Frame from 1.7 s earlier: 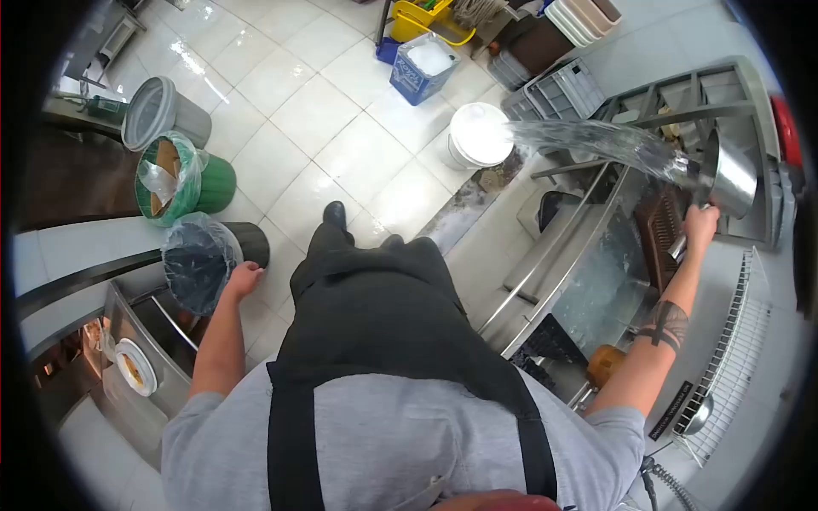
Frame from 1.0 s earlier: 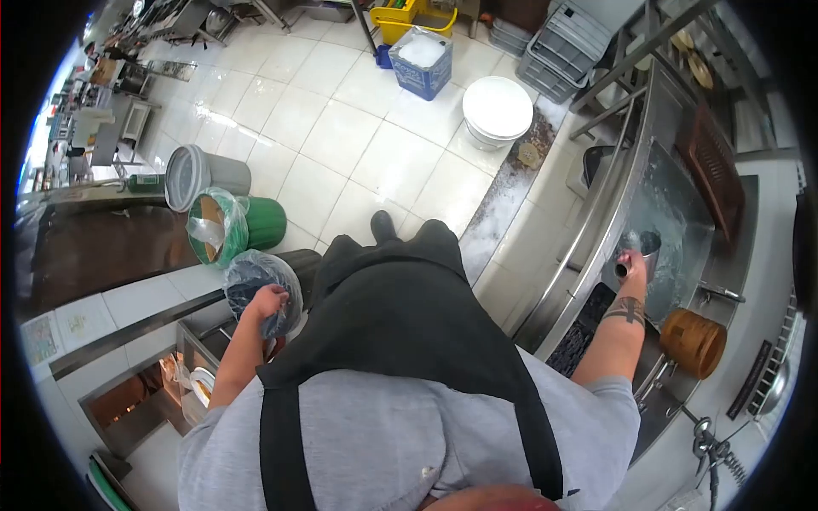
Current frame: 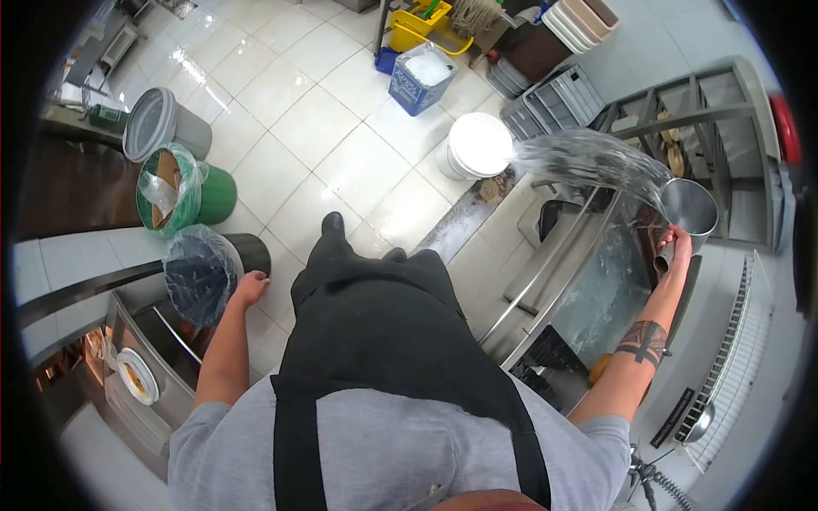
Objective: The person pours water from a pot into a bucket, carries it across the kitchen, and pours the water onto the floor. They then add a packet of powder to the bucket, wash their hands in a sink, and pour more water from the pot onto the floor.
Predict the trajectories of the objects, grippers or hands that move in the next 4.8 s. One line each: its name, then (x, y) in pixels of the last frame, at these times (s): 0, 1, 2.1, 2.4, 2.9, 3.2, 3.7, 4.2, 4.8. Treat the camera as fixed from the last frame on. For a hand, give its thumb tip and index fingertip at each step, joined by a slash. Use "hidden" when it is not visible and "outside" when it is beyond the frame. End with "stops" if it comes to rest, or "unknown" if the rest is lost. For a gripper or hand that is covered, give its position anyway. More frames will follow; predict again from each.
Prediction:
steel pot with handle: (688, 210) (600, 322) (688, 213) (722, 197) (600, 314) (596, 296) (683, 247) (716, 183) (610, 323)
left hand: (269, 281)/(266, 278) (255, 300)/(253, 299) (268, 299)/(265, 290) (271, 290)/(268, 280) (266, 286)/(264, 277) (268, 251)/(267, 241) (279, 263)/(278, 253) (267, 308)/(266, 300) (260, 293)/(258, 285)
right hand: (673, 222)/(675, 229) (580, 320)/(578, 322) (670, 222)/(671, 228) (687, 222)/(695, 226) (582, 310)/(579, 313) (598, 301)/(597, 307) (671, 257)/(671, 265) (688, 198)/(687, 201) (591, 313)/(588, 319)

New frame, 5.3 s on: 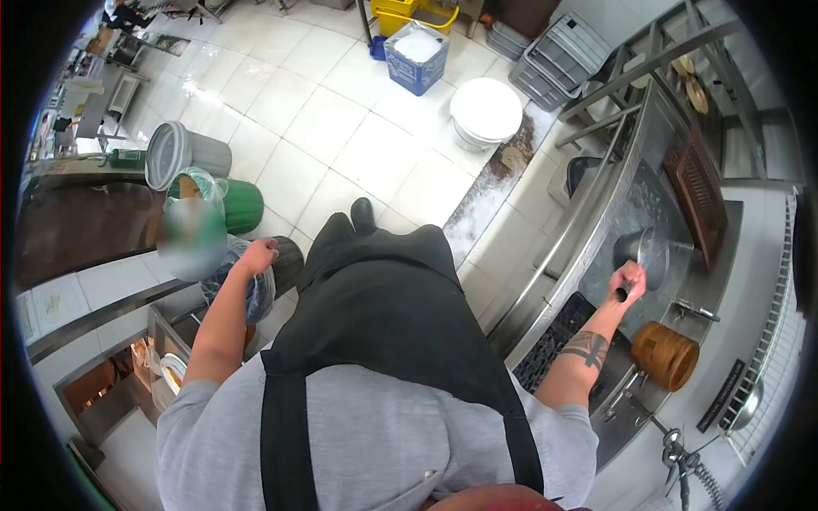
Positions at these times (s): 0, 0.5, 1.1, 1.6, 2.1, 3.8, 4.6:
steel pot with handle: (642, 253) (725, 165) (696, 232) (678, 262) (630, 252) (732, 252) (680, 243)
left hand: (275, 255)/(276, 247) (289, 267)/(292, 259) (301, 297)/(302, 288) (281, 294)/(283, 287) (275, 258)/(278, 250) (292, 274)/(295, 266) (287, 247)/(293, 239)
right hand: (640, 268)/(638, 276) (716, 188)/(719, 198) unknown

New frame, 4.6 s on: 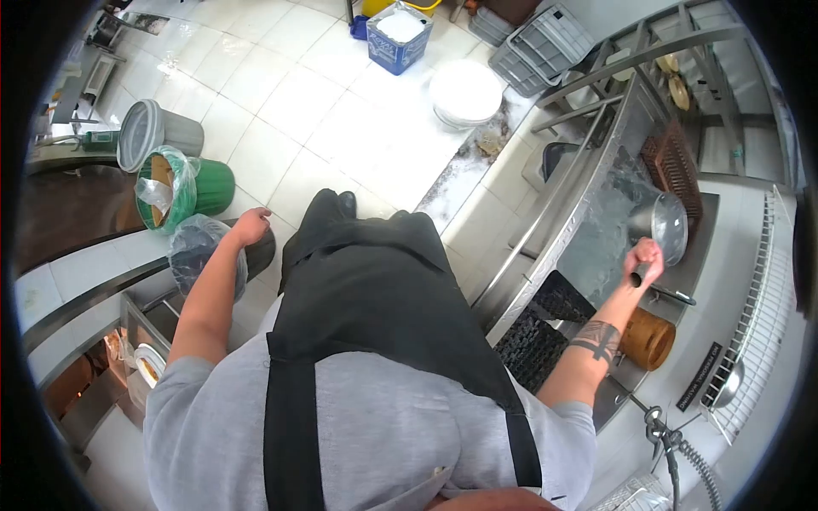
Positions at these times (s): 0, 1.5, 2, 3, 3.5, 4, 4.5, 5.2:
steel pot with handle: (660, 225) (668, 221) (602, 190) hidden hidden hidden hidden hidden
white plastic bucket: (465, 95) (465, 95) (465, 95) (456, 81) (443, 86) (408, 87) (391, 82) (345, 77)
left hand: (263, 223)/(268, 215) (256, 260)/(260, 250) (253, 225)/(257, 222) (252, 174)/(258, 175) (259, 265)/(263, 263) (239, 235)/(242, 234) (194, 248)/(197, 249) (150, 132)/(155, 135)
right hand: (656, 243)/(655, 250) (662, 224)/(656, 225) (620, 186)/(621, 192) (471, 70)/(467, 75) (452, 70)/(448, 75) (406, 70)/(409, 78) (378, 71)/(381, 76) (336, 68)/(339, 70)

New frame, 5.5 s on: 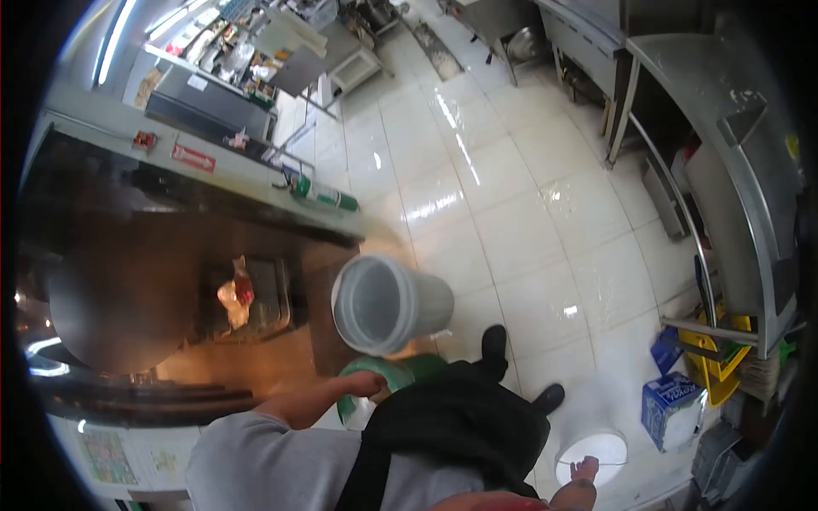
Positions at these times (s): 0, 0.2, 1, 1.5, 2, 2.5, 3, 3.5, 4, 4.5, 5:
white plastic bucket: (591, 452) (586, 439) (549, 308) (507, 225) (502, 216) (502, 207) (499, 206) (494, 204) (483, 191) (454, 154) (423, 117)
left hand: (378, 389)/(386, 385) (362, 307)/(369, 303) (354, 320)/(360, 318) (334, 375)/(339, 374) (335, 341)/(341, 338) (355, 341)/(360, 344) (328, 216)/(334, 216) (307, 224)/(311, 228) (295, 191)/(300, 196) (299, 162)/(305, 164) (293, 161)/(298, 165)
right hand: (587, 457)/(587, 456) (586, 436)/(584, 435) (540, 306)/(539, 308) (502, 234)/(503, 237) (503, 219)/(514, 220) (512, 201)/(517, 206) (505, 193)/(507, 202) (491, 193)/(495, 197) (485, 184)/(486, 183) (457, 140)/(460, 143) (423, 107)/(427, 109)

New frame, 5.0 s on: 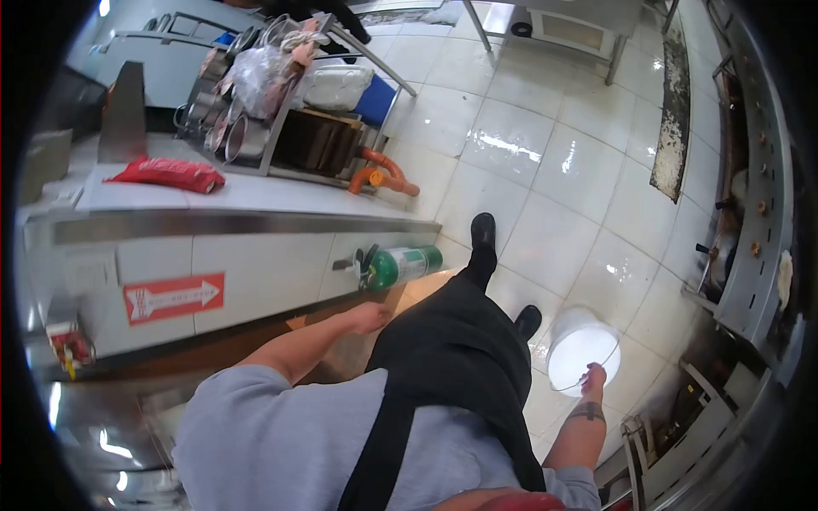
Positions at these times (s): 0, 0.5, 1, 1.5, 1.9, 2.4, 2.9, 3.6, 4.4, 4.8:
white plastic bucket: (582, 353) (587, 270) (552, 185) (504, 107) (474, 63) (438, 37) (410, 20) stops
left hand: (385, 320)/(389, 317) (398, 162)/(403, 162) (371, 88)/(376, 88) (356, 21)/(363, 19) outside outside outside outside/(337, 2) stops
right hand: (591, 363)/(591, 364) (581, 272)/(581, 274) (545, 165)/(545, 168) (494, 82)/(497, 85) (453, 47)/(461, 51) (417, 23)/(425, 27) (394, 10)/(398, 13) outside outside outside

